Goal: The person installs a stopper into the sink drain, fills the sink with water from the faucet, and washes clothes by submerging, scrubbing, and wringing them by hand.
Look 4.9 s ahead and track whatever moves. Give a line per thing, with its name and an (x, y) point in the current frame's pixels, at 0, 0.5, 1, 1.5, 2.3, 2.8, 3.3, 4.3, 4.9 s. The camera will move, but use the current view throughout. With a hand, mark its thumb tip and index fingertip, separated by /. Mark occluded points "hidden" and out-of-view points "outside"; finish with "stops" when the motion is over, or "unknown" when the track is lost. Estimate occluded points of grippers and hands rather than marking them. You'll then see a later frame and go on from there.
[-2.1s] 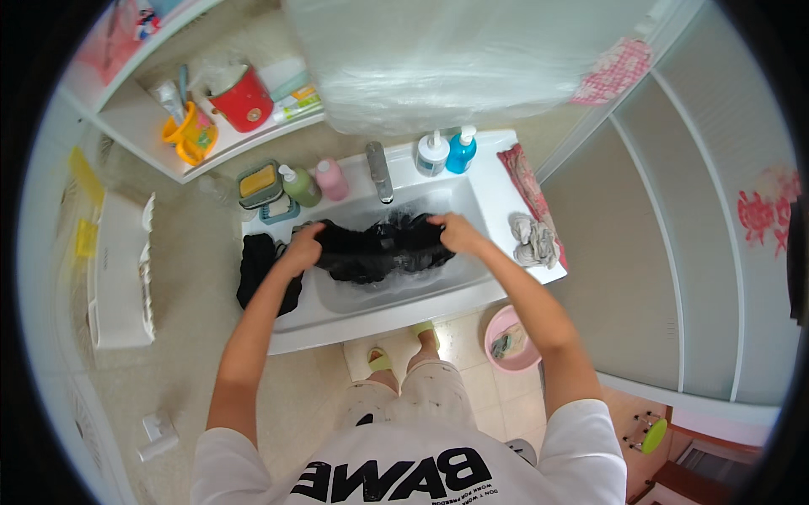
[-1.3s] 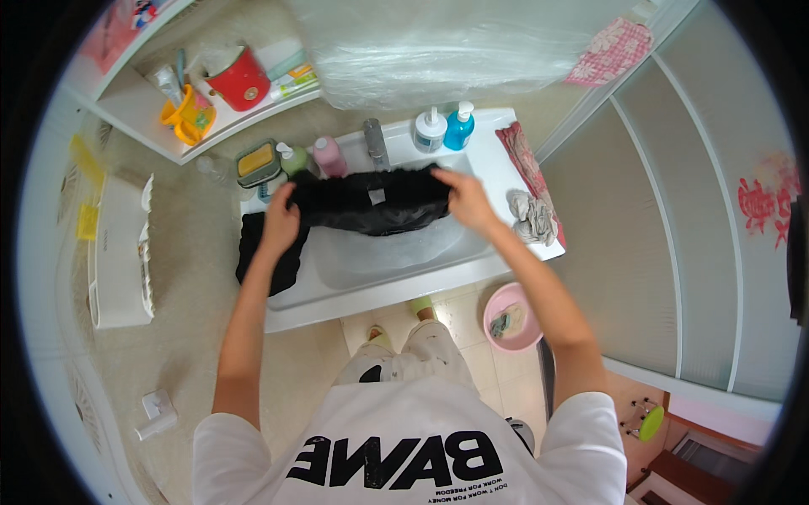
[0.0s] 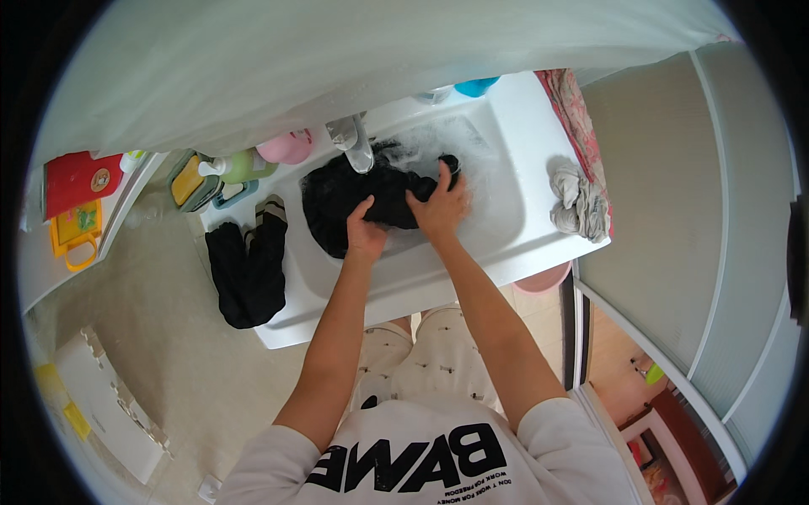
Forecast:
black underwear with red logo: (367, 197) (344, 197) (358, 197) (351, 191) (359, 195) (382, 193) (362, 203) (387, 202) (366, 200)
left hand: (370, 198)/(378, 194) (353, 190)/(391, 187) (376, 193)/(389, 188) (370, 195)/(387, 203) (370, 201)/(387, 198) (327, 216)/(338, 230) (326, 197)/(344, 194) (391, 172)/(380, 159) (324, 189)/(341, 182)
right hand: (411, 191)/(446, 169) (371, 223)/(399, 185) (408, 195)/(432, 194) (403, 204)/(415, 186) (397, 215)/(422, 182) (386, 214)/(397, 185) (322, 232)/(336, 220) (391, 178)/(398, 149) (327, 207)/(349, 197)

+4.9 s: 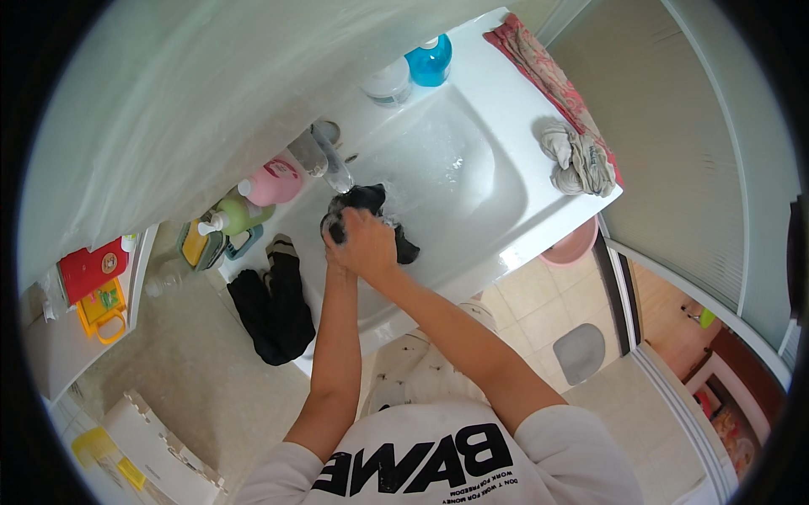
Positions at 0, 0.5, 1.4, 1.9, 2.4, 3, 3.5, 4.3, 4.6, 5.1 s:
black underwear with red logo: (367, 217) (384, 203) (375, 205) (344, 234) (256, 341) (397, 205) (390, 201) (241, 418) (381, 210) (389, 194)
left hand: (326, 217)/(340, 206) (365, 220)/(338, 199) (366, 220)/(357, 214) (237, 263)/(222, 254) (170, 367)/(143, 352) (389, 221)/(376, 206) (378, 226)/(372, 213) (127, 430)/(97, 413) (336, 254)/(332, 213) (384, 216)/(375, 196)
right hand: (329, 233)/(348, 219) (399, 186)/(413, 151) (411, 204)/(415, 206) (445, 172)/(428, 169) (521, 103)/outside (426, 218)/(407, 187) (421, 204)/(411, 191) unknown

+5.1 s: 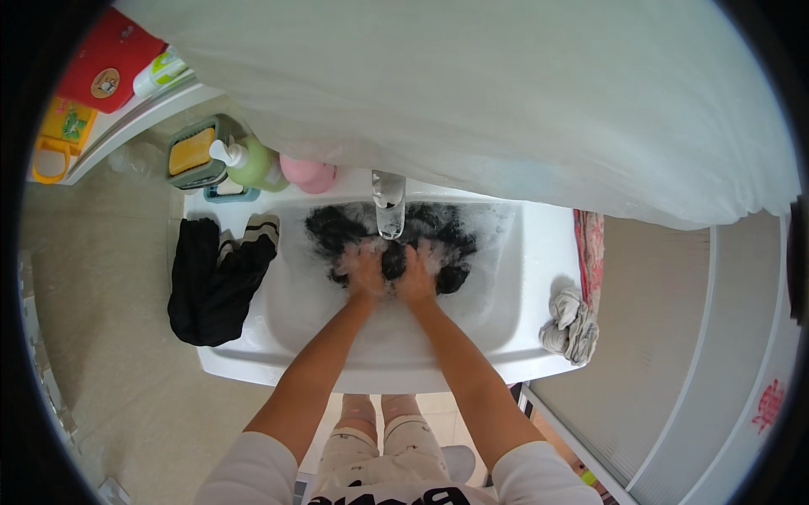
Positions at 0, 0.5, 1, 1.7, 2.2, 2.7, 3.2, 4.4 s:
black underwear with red logo: (392, 247) (399, 259) (321, 482) (425, 294) (386, 292) (364, 290) (370, 279) (356, 261)
left hand: (373, 263)/(378, 240) (355, 277)/(375, 272) (346, 446)/(222, 246) (387, 260)/(383, 234) (349, 290)/(345, 251) (324, 237)/(347, 231) (349, 234)/(354, 232) (338, 241)/(365, 234)
right hand: (396, 272)/(400, 250) (423, 295)/(415, 265) outside/(298, 463) (460, 317)/(473, 302) (373, 280)/(380, 229) (310, 298)/(348, 268) (384, 248)/(410, 242) (316, 282)/(355, 268)

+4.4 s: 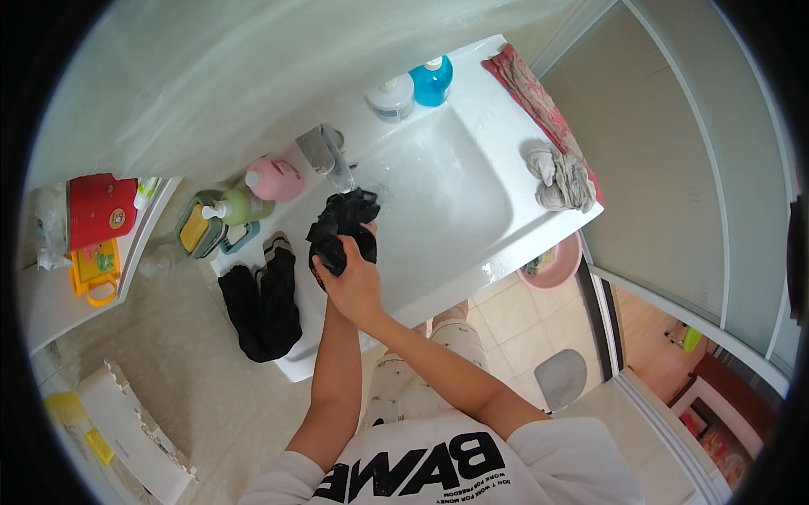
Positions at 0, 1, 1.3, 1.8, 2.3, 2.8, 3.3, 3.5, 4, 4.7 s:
black underwear with red logo: (344, 231) (364, 210) (373, 201) (336, 249) (383, 229) (387, 238) (385, 230) (391, 215) (378, 225) (400, 243)
left hand: (325, 226)/(344, 209) (383, 233)/(362, 217) (382, 226)/(362, 209) (321, 222)/(348, 227) (355, 211)/(387, 203) (346, 209)/(395, 205) (349, 216)/(368, 209) (376, 206)/(370, 209) (409, 210)/(376, 201) (431, 246)/(403, 219)
right hand: (319, 261)/(342, 235) (385, 217)/(388, 185) (391, 210)/(407, 178) (321, 283)/(328, 282) (388, 194)/(398, 176) (393, 203)/(393, 194) (396, 203)/(407, 196) (426, 173)/(417, 185) (397, 192)/(386, 201) (407, 193)/(374, 198)

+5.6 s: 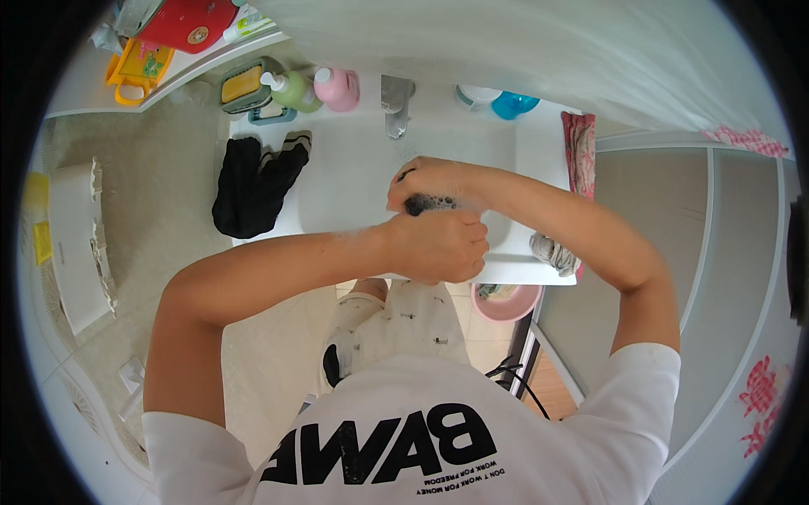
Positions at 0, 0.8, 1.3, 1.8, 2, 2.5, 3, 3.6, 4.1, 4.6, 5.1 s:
black underwear with red logo: (430, 206) (422, 217) (455, 199) (502, 263) (536, 315) (514, 346) (497, 293) stops
black garment with striped beige cuffs: (254, 187) (254, 187) (254, 187) (254, 187) (254, 187) (254, 187) (254, 187) (282, 200) (394, 222) (400, 188) (400, 173)
left hand: (449, 264)/(450, 256) (441, 245)/(440, 241) (429, 243)/(428, 215) (330, 227)/(341, 227) (314, 224)/(324, 224) (330, 247)/(339, 246) (285, 204)/(282, 188) (291, 209)/(271, 202) (352, 197)/(352, 197) (391, 207)/(384, 167) (386, 182)/(379, 163)
right hand: (392, 206)/(404, 208) (410, 212)/(416, 216) (474, 186)/(458, 179) (498, 337)/(526, 303) (528, 398)/(559, 376) (523, 378)/(536, 373) (536, 344)/(538, 338) (380, 250)/(376, 238) (444, 220)/(448, 216) (413, 194)/(441, 164) (416, 172)/(427, 153)

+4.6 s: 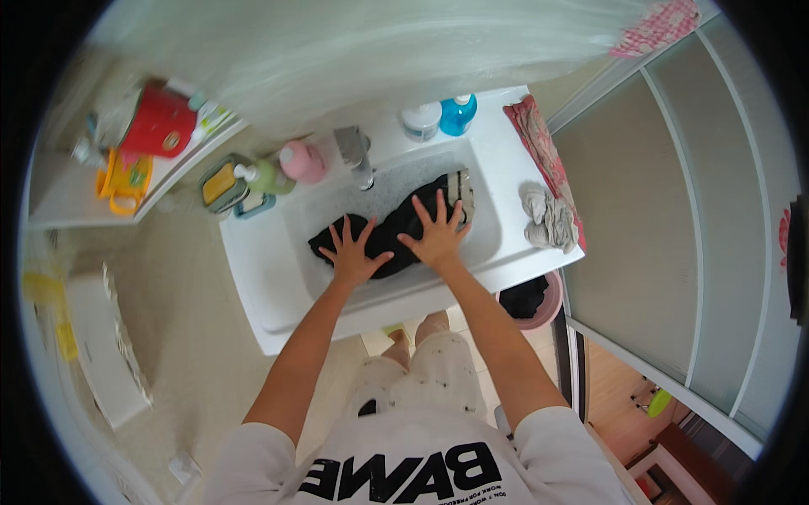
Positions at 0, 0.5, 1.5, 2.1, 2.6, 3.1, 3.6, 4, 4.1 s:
black garment with striped beige cuffs: (392, 235) (389, 222) (339, 244) (391, 227) (394, 221) (380, 233) (331, 255) (352, 251) (371, 239)
left hand: (390, 255)/(371, 221) (378, 235)/(367, 221) (280, 243)/(259, 181) (385, 274)/(388, 228) (388, 255)/(380, 225) (351, 227)/(348, 221) (258, 181)/(281, 174) (310, 231)/(307, 231) (351, 252)/(332, 241)
right hand: (405, 236)/(419, 199) (402, 216)/(406, 196) (434, 142)/(457, 167) (399, 227)/(407, 204) (402, 216)/(415, 196) (373, 284)/(390, 247) (346, 240)/(322, 182) (397, 219)/(360, 188) (408, 224)/(385, 197)

